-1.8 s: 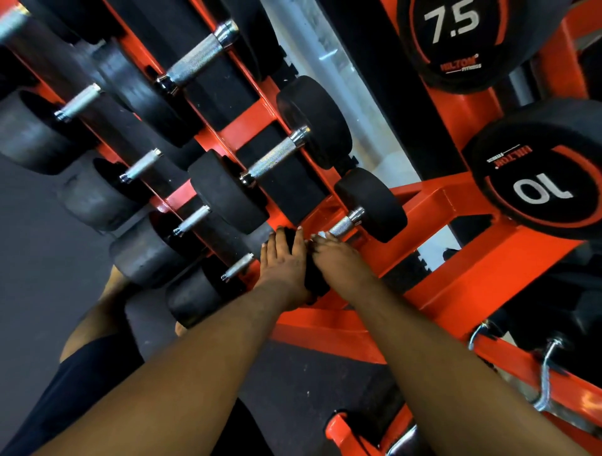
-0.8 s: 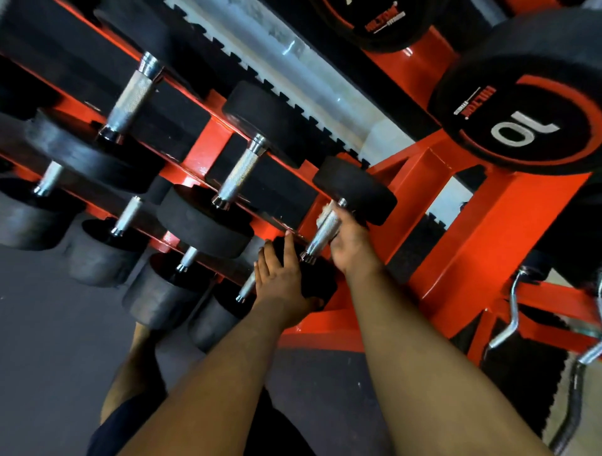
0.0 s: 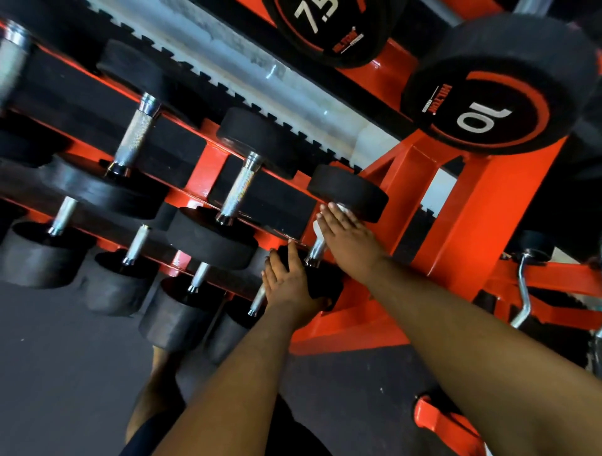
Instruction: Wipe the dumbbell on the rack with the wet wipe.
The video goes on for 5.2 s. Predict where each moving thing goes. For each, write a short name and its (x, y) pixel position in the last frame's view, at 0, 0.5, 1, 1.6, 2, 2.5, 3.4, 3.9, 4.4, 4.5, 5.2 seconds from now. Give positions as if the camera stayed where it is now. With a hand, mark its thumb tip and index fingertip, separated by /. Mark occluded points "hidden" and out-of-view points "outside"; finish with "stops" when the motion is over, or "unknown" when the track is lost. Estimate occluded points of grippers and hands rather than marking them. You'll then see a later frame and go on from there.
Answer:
white wet wipe: (320, 226) (304, 246) (218, 192) (237, 178) (235, 185) (233, 194) (236, 192) (235, 185) (242, 221) (261, 221) (246, 186)
left hand: (328, 297)/(285, 238) (290, 286)/(261, 237) (245, 254)/(177, 206) (244, 251)/(184, 200) stops
right hand: (336, 236)/(322, 213) (334, 257)/(307, 239) (240, 202)/(220, 194) (263, 201)/(233, 173) (219, 218)/(220, 211) (236, 219)/(233, 198) (262, 206)/(235, 192) (239, 215)/(220, 204) (257, 231)/(235, 223) (265, 220)/(255, 211) (236, 167)/(241, 169)

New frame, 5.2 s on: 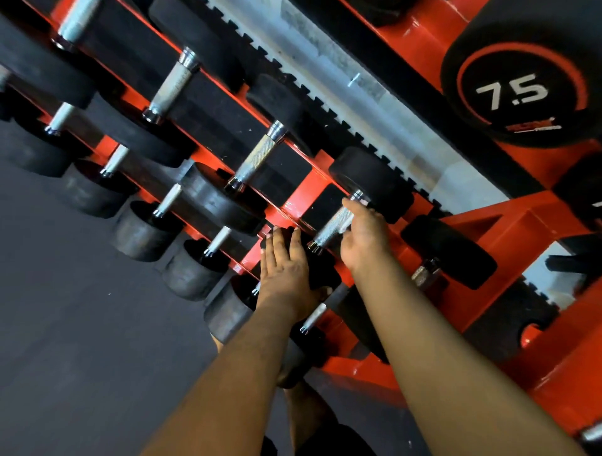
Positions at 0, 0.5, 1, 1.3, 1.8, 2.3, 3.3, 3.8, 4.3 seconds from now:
white wet wipe: (346, 222) (335, 210) (345, 221) (348, 219) (331, 214) (330, 241) (336, 208) (322, 231) (335, 239)
right hand: (341, 202)/(344, 204) (338, 199)/(335, 204) (340, 203)/(339, 208) (341, 195)/(339, 202) (335, 199)/(330, 207) (324, 230)/(321, 232) (349, 236)/(338, 203) (324, 255)/(311, 241) (328, 235)/(325, 227)

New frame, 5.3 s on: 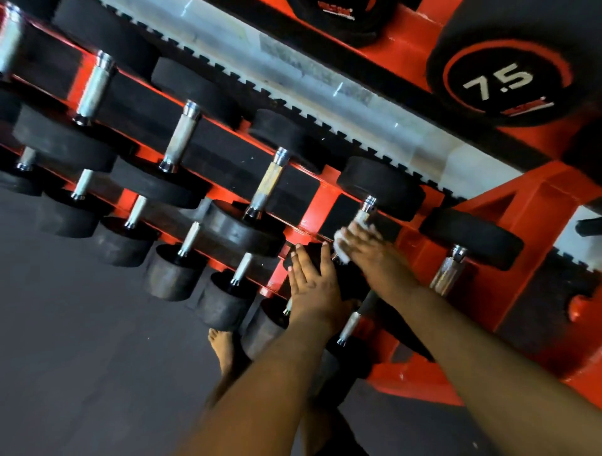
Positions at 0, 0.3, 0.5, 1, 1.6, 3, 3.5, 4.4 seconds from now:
white wet wipe: (345, 242) (341, 251) (298, 223) (262, 182) (255, 208) (269, 175) (263, 195) (274, 192)
left hand: (359, 299)/(321, 242) (325, 287)/(305, 234) (273, 257)/(244, 209) (270, 239)/(215, 188) (269, 246)/(219, 188) stops
right hand: (360, 259)/(342, 242) (363, 258)/(339, 243) (320, 233)/(298, 214) (283, 200)/(255, 176) (262, 210)/(252, 201) (289, 189)/(265, 168) (276, 205)/(252, 195) (266, 196)/(262, 186)

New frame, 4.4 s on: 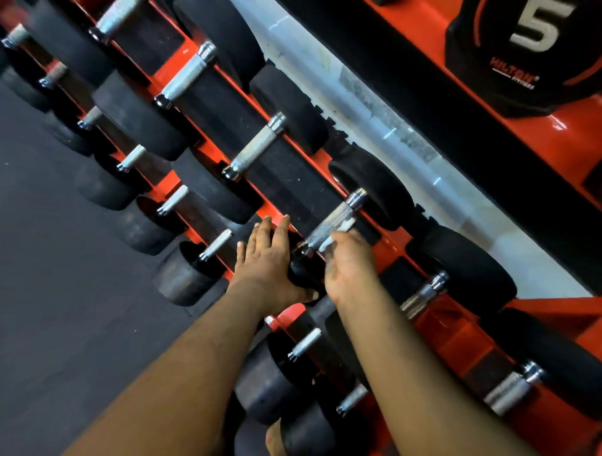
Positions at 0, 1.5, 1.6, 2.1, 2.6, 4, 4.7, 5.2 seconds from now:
white wet wipe: (337, 235) (352, 222) (344, 215) (324, 224) (313, 228) (325, 220) (348, 252) (321, 218)
right hand: (327, 236)/(326, 225) (349, 201)/(346, 200) (342, 194)/(339, 197) (329, 202)/(320, 208) (324, 210)/(310, 216) (310, 247)/(299, 231) (354, 267)/(347, 243) (328, 213)/(319, 208)

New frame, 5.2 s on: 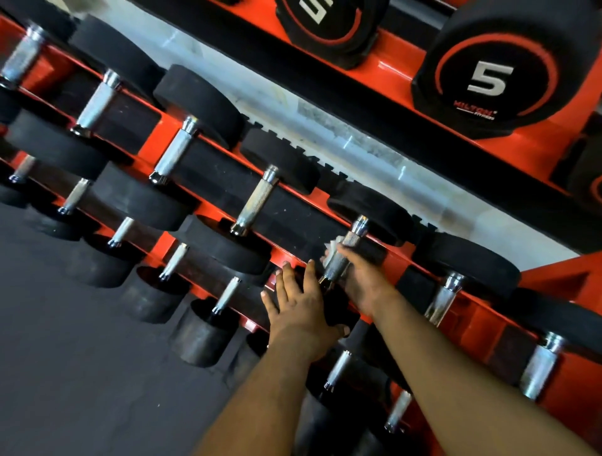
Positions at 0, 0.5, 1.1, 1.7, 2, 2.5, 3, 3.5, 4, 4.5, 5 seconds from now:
white wet wipe: (333, 252) (343, 276) (328, 271) (259, 222) (245, 210) (253, 191) (243, 221) (251, 191) (247, 212) (273, 221) (252, 222)
left hand: (345, 327)/(308, 256) (346, 327)/(305, 256) (348, 325)/(301, 257) (255, 254)/(208, 205) (254, 257)/(205, 196) (255, 260)/(197, 197) (253, 260)/(207, 199) (250, 264)/(209, 196) stops
right hand: (338, 246)/(328, 243) (330, 278)/(327, 280) (353, 295)/(323, 272) (277, 235)/(258, 215) (252, 232)/(230, 217) (275, 215)/(250, 183) (271, 231)/(241, 214) (269, 215)/(254, 187) (256, 236)/(236, 230) (276, 221)/(276, 214) (235, 214)/(237, 217)

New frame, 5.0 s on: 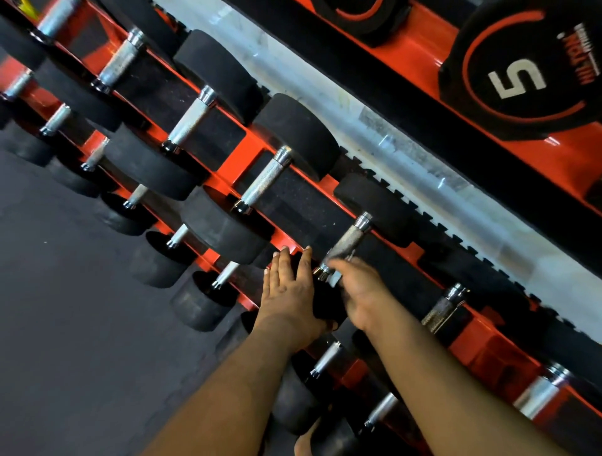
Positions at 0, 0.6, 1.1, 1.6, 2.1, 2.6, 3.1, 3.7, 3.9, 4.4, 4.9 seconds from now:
white wet wipe: (339, 271) (356, 246) (345, 232) (358, 248) (337, 239) (331, 272) (354, 251) (328, 272) (339, 279) (332, 254) (332, 268)
right hand: (323, 261)/(321, 261) (343, 219)/(348, 225) (347, 213)/(349, 220) (350, 222)/(349, 225) (338, 224)/(333, 231) (328, 255)/(324, 256) (353, 232)/(347, 234) (323, 269)/(321, 269) (334, 284)/(331, 278) (356, 272)/(327, 250) (346, 296)/(320, 281)

